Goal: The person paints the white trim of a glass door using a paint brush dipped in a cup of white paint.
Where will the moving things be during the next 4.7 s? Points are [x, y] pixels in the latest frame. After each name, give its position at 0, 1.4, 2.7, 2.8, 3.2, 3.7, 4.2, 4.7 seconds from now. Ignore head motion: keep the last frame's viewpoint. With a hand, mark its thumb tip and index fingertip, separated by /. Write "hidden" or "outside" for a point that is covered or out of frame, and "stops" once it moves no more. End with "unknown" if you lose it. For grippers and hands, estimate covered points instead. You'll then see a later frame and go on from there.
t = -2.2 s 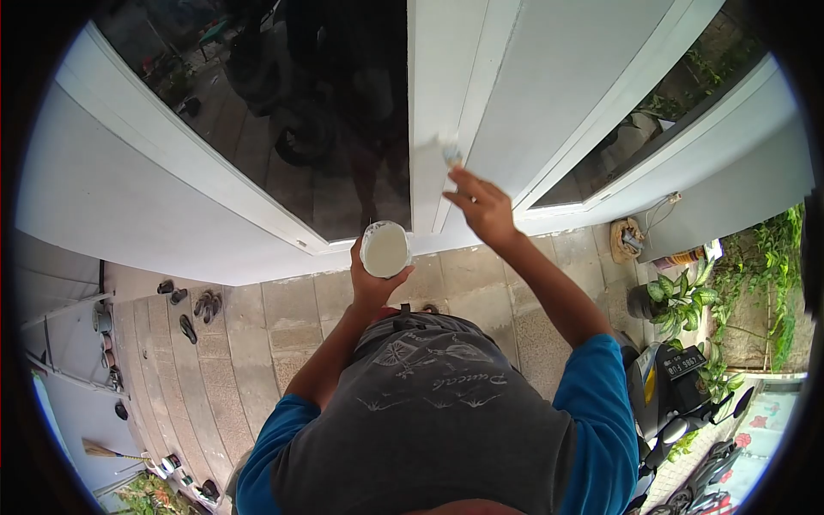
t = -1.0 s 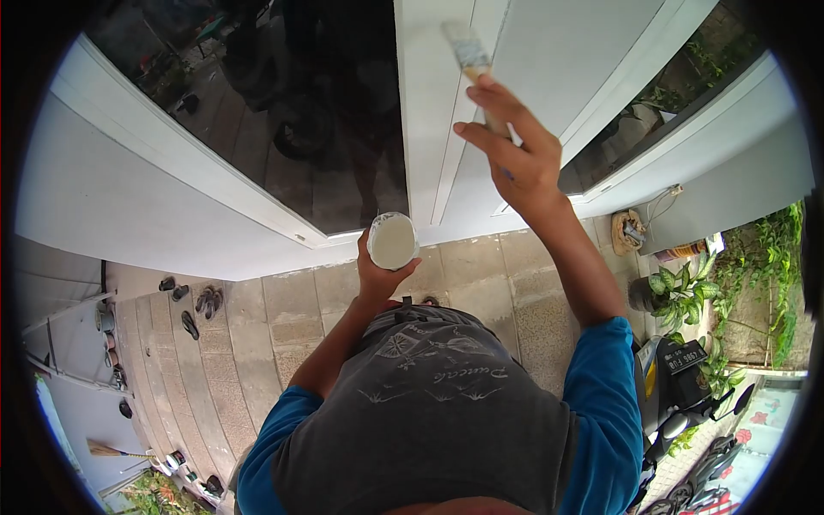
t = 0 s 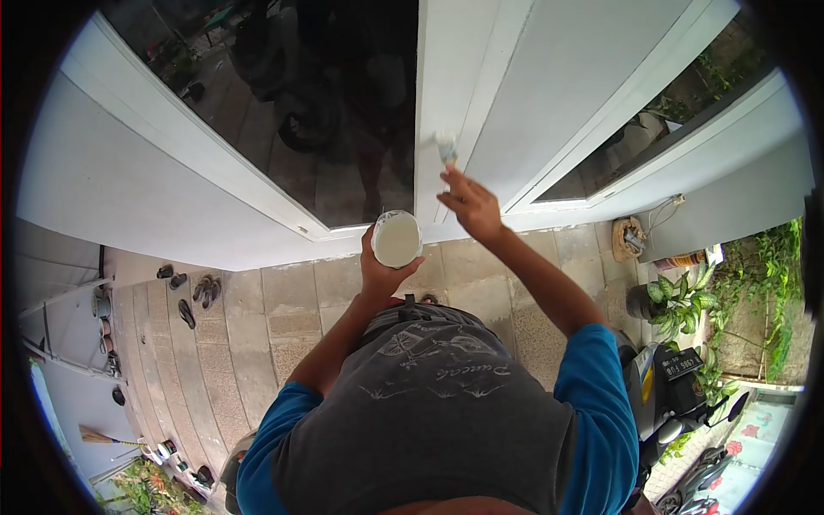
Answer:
plastic cup of white paint: [397, 239] hidden [395, 245] [401, 245] [439, 237] [454, 238] [451, 231] [421, 232]
wooden paint brush with blue-tipped handle: [451, 162] [464, 100] [460, 200] [482, 189] [516, 220] [477, 237] [479, 219] [432, 228]
right hand: [452, 198]/[444, 196] [467, 146]/[459, 148] [459, 207]/[457, 195] [482, 193]/[484, 180] [530, 217]/[540, 207] [470, 247]/[479, 230] [476, 220]/[488, 204] [429, 238]/[427, 226]

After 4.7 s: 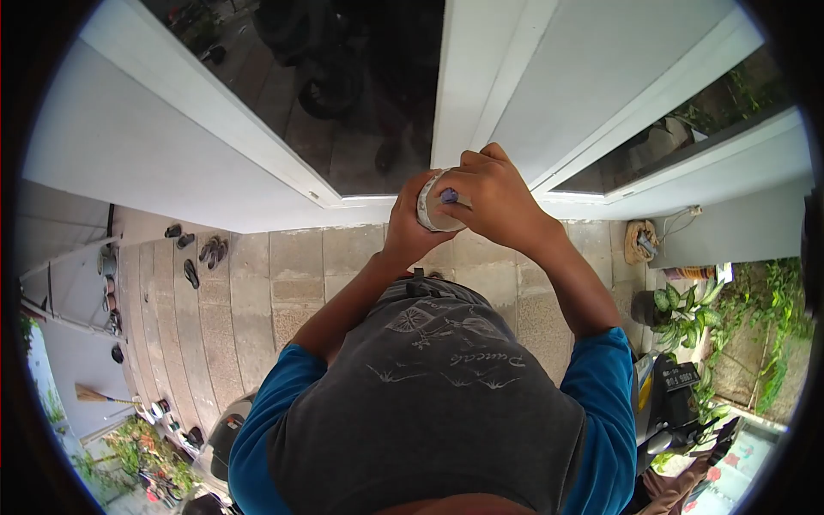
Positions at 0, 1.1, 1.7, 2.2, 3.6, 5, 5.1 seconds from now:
plastic cup of white paint: [435, 202] [342, 261] [388, 233] [421, 204] [367, 175] stops
wooden paint brush with blue-tipped handle: [448, 197] [342, 273] [421, 207] [474, 178] [459, 143] [459, 137] [452, 148]
left hand: [460, 230]/[434, 174] [371, 277]/[326, 244] [416, 247]/[365, 220] [448, 219]/[401, 191] [378, 202]/[363, 158] stops
right hand: [444, 208]/[443, 194] [337, 274]/[347, 262] [424, 197]/[430, 189] [495, 165]/[493, 168] [453, 158]/[451, 151] [453, 153]/[453, 144] [449, 162]/[449, 155]

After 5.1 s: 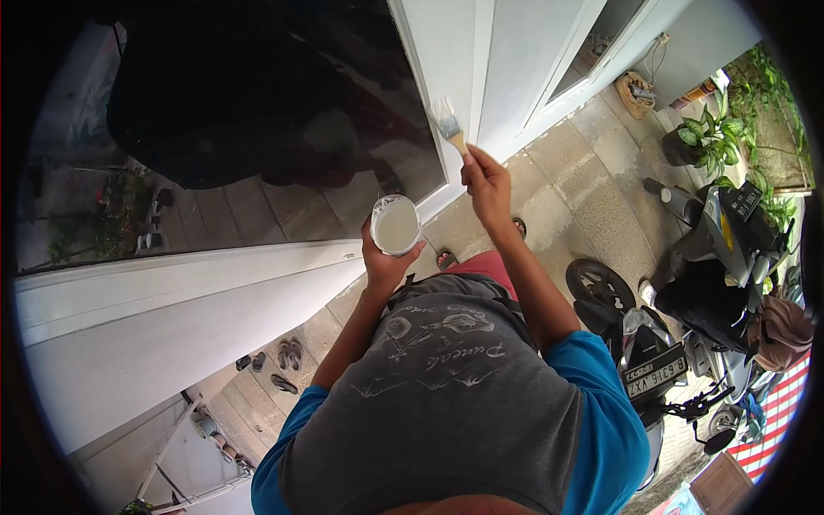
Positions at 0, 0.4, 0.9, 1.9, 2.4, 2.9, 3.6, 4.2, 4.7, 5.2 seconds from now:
wooden paint brush with blue-tipped handle: [460, 143] [458, 148] [459, 180] [468, 125] [462, 157] [462, 172] [466, 177] [458, 158] [472, 120] [459, 167]
right hand: [467, 159]/[460, 151] [465, 165]/[458, 161] [461, 181]/[459, 178] [473, 151]/[467, 134] [471, 171]/[468, 159] [469, 183]/[469, 169] [469, 186]/[467, 178] [464, 170]/[459, 161] [482, 145]/[472, 128] [467, 177]/[462, 175]

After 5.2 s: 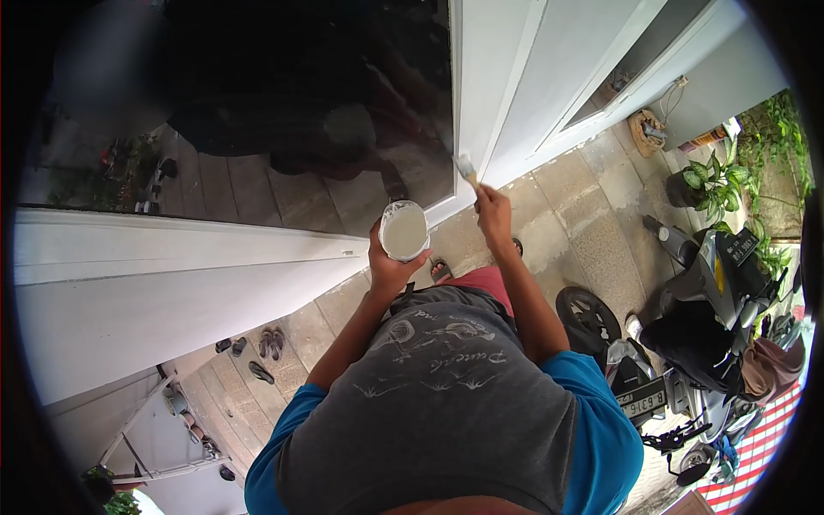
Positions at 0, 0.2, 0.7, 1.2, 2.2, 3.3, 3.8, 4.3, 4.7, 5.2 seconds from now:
plastic cup of white paint: [404, 230] [406, 230] [406, 229] [409, 228] [486, 215] [542, 209] [560, 225] [568, 221] [557, 224] [543, 221]
wooden paint brush with blue-tipped handle: [472, 180] [498, 139] [469, 191] [471, 160] [546, 138] [654, 153] [679, 160] [632, 204] [595, 224] [580, 202]
left hand: [429, 253]/[389, 215] [431, 252]/[390, 214] [431, 250]/[390, 216] [437, 248]/[393, 217] [523, 226]/[466, 206] [571, 232]/[521, 190] [580, 248]/[539, 205] [587, 243]/[550, 193] [584, 241]/[538, 196] [571, 243]/[521, 207]
right hand: [479, 191]/[474, 188] [502, 163]/[496, 145] [474, 198]/[469, 200] [477, 176]/[473, 165] [561, 150]/[552, 137] [668, 135]/[665, 123] [697, 146]/[692, 133] [637, 207]/[634, 191] [599, 233]/[594, 223] [581, 203]/[577, 188]

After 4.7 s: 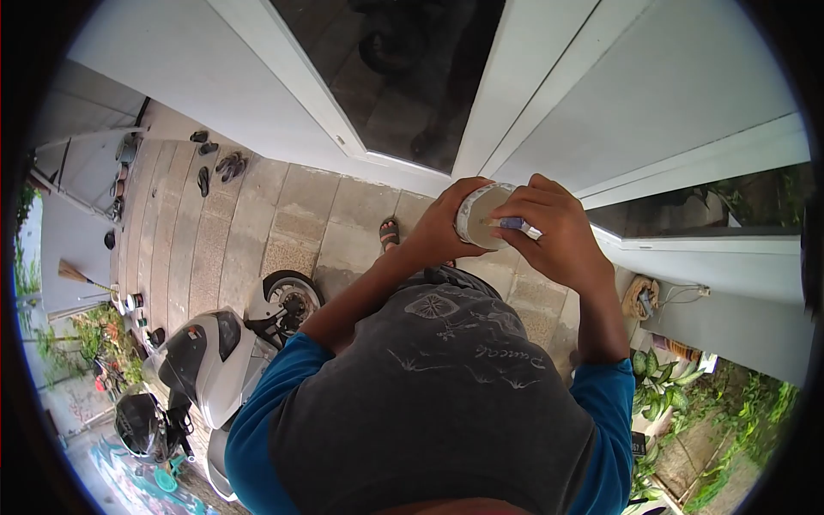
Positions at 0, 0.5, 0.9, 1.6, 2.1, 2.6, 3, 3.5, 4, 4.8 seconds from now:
plastic cup of white paint: [483, 216] [475, 206] [475, 206] [443, 205] [379, 189] [311, 191] [291, 189] [270, 184] [266, 188] [248, 179]
wooden paint brush with blue-tipped handle: [505, 223] [507, 195] [507, 195] [460, 205] [378, 185] [291, 189] [275, 193] [266, 155] [225, 193] [218, 175]
left hand: [493, 254]/[487, 181] [482, 246]/[468, 179] [480, 243]/[464, 174] [459, 239]/[437, 179] [396, 225]/[373, 166] [330, 223]/[307, 169] [309, 222]/[289, 168] [285, 216]/[259, 162] [281, 223]/[254, 167] [271, 194]/[242, 163]
right hand: [501, 235]/[504, 219] [507, 196]/[514, 184] [512, 195]/[518, 181] [453, 214]/[458, 198] [370, 190]/[382, 173] [283, 200]/[297, 185] [266, 206]/[278, 188] [270, 137]/[281, 131] [225, 196]/[226, 183] [216, 183]/[219, 169]

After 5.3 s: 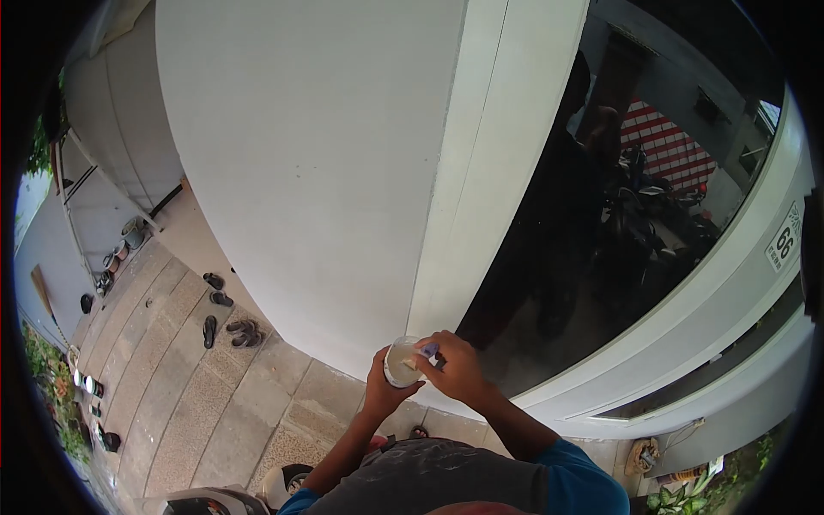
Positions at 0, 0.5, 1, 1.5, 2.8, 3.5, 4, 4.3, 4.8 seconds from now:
plastic cup of white paint: [403, 363] [390, 337] [390, 338] [414, 343] [380, 324] [400, 306] [407, 319] [413, 325] [400, 318]
wooden paint brush with blue-tipped handle: [420, 355] [422, 331] [427, 336] [455, 340] [417, 325] [454, 306] [622, 196] hidden hidden
left hand: [423, 384]/[394, 347] [400, 365]/[384, 320] [393, 363]/[387, 318] [410, 371]/[412, 323] [385, 353]/[380, 308] [400, 342]/[402, 288] [402, 356]/[409, 303] [409, 362]/[412, 315] [403, 352]/[401, 310]
right hand: [412, 361]/[419, 350] [441, 318]/[442, 320] [449, 329]/[451, 330] [470, 328]/[475, 331] [442, 322]/[444, 326] [483, 306]/[474, 308] [652, 210]/[643, 207] unknown

